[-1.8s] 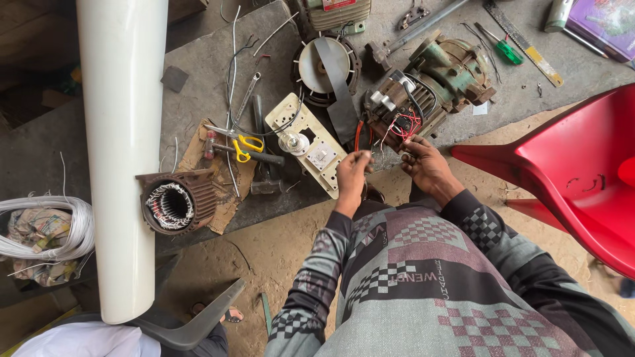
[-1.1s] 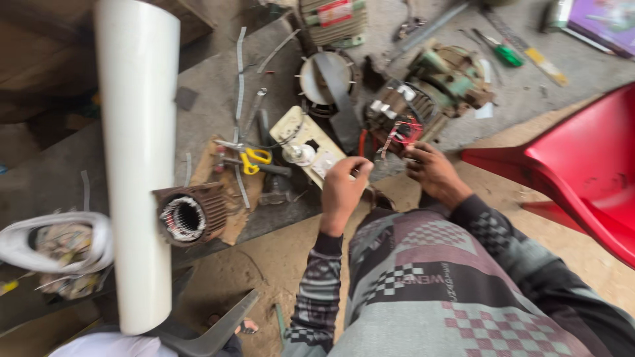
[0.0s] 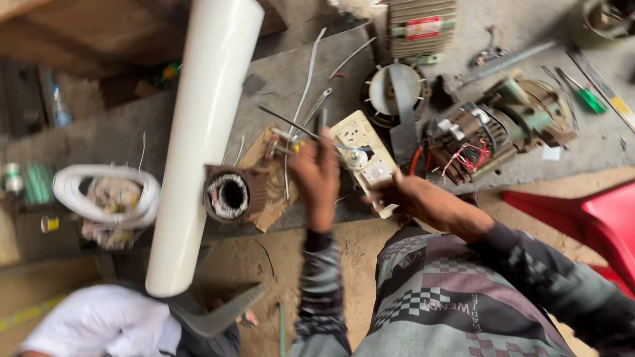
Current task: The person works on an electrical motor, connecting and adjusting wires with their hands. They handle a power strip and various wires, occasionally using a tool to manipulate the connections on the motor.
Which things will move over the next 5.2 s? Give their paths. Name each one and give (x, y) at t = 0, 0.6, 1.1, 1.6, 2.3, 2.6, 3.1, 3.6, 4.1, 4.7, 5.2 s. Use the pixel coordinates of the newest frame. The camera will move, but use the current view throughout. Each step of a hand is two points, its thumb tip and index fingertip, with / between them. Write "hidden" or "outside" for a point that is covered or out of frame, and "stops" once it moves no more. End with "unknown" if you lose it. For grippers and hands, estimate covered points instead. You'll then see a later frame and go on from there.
black two-wire test cable: (310, 135) (307, 248) (286, 272) (277, 274) (309, 272) (330, 275) (352, 272) (409, 273) (419, 284) (343, 258) (311, 258)
left hand: (326, 134)/(331, 157) (355, 185)/(357, 204) (345, 185)/(348, 205) (339, 191)/(341, 202) (317, 235)/(307, 226) (289, 259)/(299, 255) (299, 254)/(307, 253) (321, 278)/(331, 285) (317, 277)/(325, 283) (308, 223)/(306, 239) (300, 211)/(296, 230)
right hand: (395, 177)/(375, 193) (399, 151)/(389, 159) (372, 214)/(361, 162) (348, 229)/(343, 180) (364, 188)/(357, 204) (441, 152)/(416, 169) (412, 195)/(403, 200) (419, 224)/(424, 223) (418, 218)/(423, 219) (400, 195)/(408, 193) (399, 186)/(408, 188)

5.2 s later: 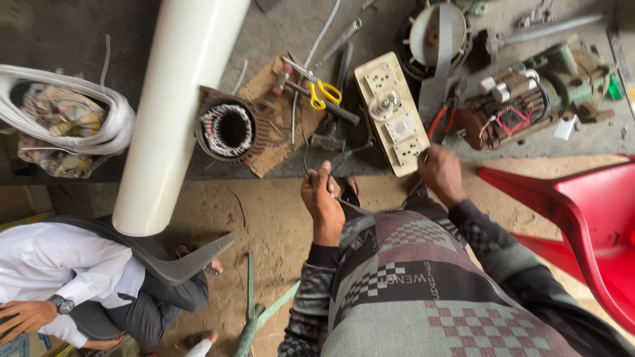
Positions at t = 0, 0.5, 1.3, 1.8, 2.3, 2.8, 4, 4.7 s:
black two-wire test cable: (375, 213) (376, 213) (380, 213) (392, 177) (388, 155) (386, 153) (400, 152) (401, 148)
left hand: (325, 164)/(317, 185) (325, 164)/(316, 188) (318, 172)/(315, 195) (318, 158)/(323, 175) (326, 136)/(329, 161) (314, 138)/(320, 162) (322, 129)/(334, 149) (321, 134)/(332, 154)
right hand: (420, 154)/(428, 157) (427, 157)/(431, 153) (418, 150)/(428, 154) (422, 76)/(434, 74) (392, 71)/(405, 70) (381, 78)/(397, 73) (393, 59)/(400, 56) (377, 75)/(386, 69)

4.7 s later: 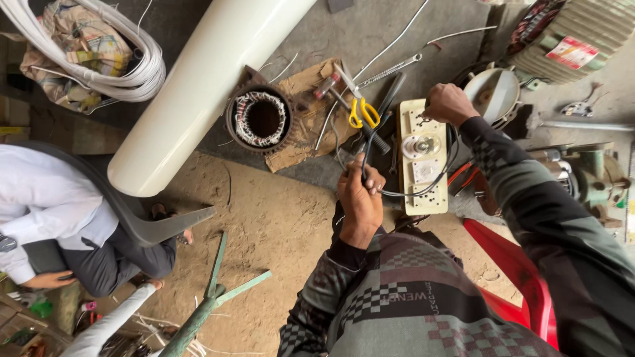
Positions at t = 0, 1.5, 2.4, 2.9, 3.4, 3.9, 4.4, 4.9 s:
black two-wire test cable: (425, 191) (461, 189) (443, 210) (422, 203) (430, 193) (441, 191) (457, 192) (462, 190)
left hand: (358, 156)/(362, 179) (437, 202)/(425, 219) (439, 208)/(420, 226) (432, 214)/(428, 219) (455, 214)/(443, 218) (452, 207)/(447, 210) (451, 200)/(452, 208) (449, 199)/(451, 208)
right hand: (419, 111)/(429, 108) (459, 223)/(443, 206) (467, 234)/(447, 244) (459, 243)/(447, 237) (479, 229)/(471, 219) (488, 230)/(483, 229) (509, 225)/(504, 221) (515, 213)/(509, 210)

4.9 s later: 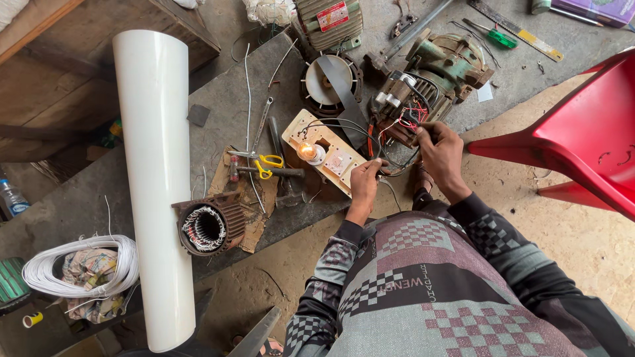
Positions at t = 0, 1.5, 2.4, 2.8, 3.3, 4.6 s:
right hand: (419, 129)/(418, 130) (422, 149)/(429, 145) (426, 169)/(431, 167) (423, 166)/(424, 162) (427, 162)/(430, 157) (414, 160)/(411, 152)

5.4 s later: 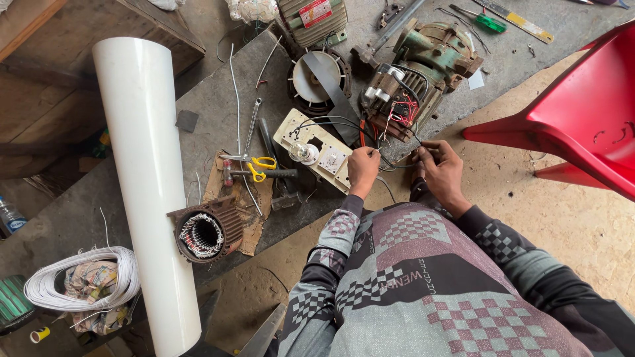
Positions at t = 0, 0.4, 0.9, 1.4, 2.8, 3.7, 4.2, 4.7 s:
black two-wire test cable: (369, 139) (367, 141) (365, 141) (364, 139) (368, 158) (344, 170) (354, 232) (365, 231)
left hand: (377, 149)/(378, 152) (378, 147)/(378, 152) (378, 147)/(377, 150) (378, 145)/(377, 147) (355, 166)/(364, 177) (305, 188)/(304, 208) (308, 214)/(295, 238) (311, 210)/(298, 234)
right hand: (420, 149)/(420, 144) (419, 148)/(419, 143) (417, 155)/(417, 151) (416, 152)/(417, 149) (398, 184)/(391, 178) (277, 113)/(288, 110) (351, 168)/(367, 165) (371, 162)/(387, 164)

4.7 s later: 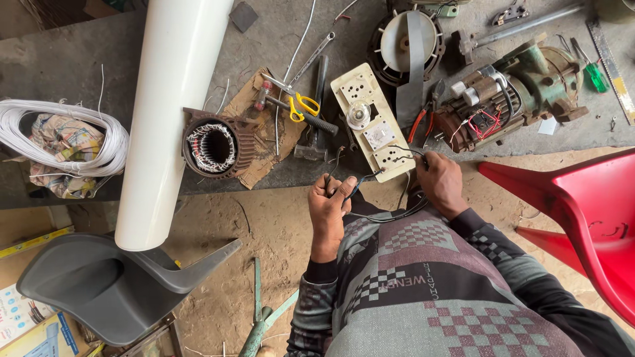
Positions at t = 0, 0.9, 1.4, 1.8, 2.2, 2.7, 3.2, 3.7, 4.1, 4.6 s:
left hand: (352, 179)/(327, 196) (334, 182)/(313, 202) (332, 185)/(311, 205) (336, 182)/(314, 202) (340, 179)/(319, 197) (340, 175)/(319, 195) (343, 174)/(322, 194) (354, 174)/(332, 193) (353, 172)/(330, 191) (351, 170)/(329, 188)
right hand: (415, 157)/(427, 167) (397, 169)/(407, 165) (401, 153)/(411, 160) (397, 150)/(405, 161) (396, 151)/(399, 154) (399, 152)/(408, 155) (401, 145)/(408, 154) (393, 157)/(392, 153) (403, 159)/(411, 165) (393, 158)/(400, 145)

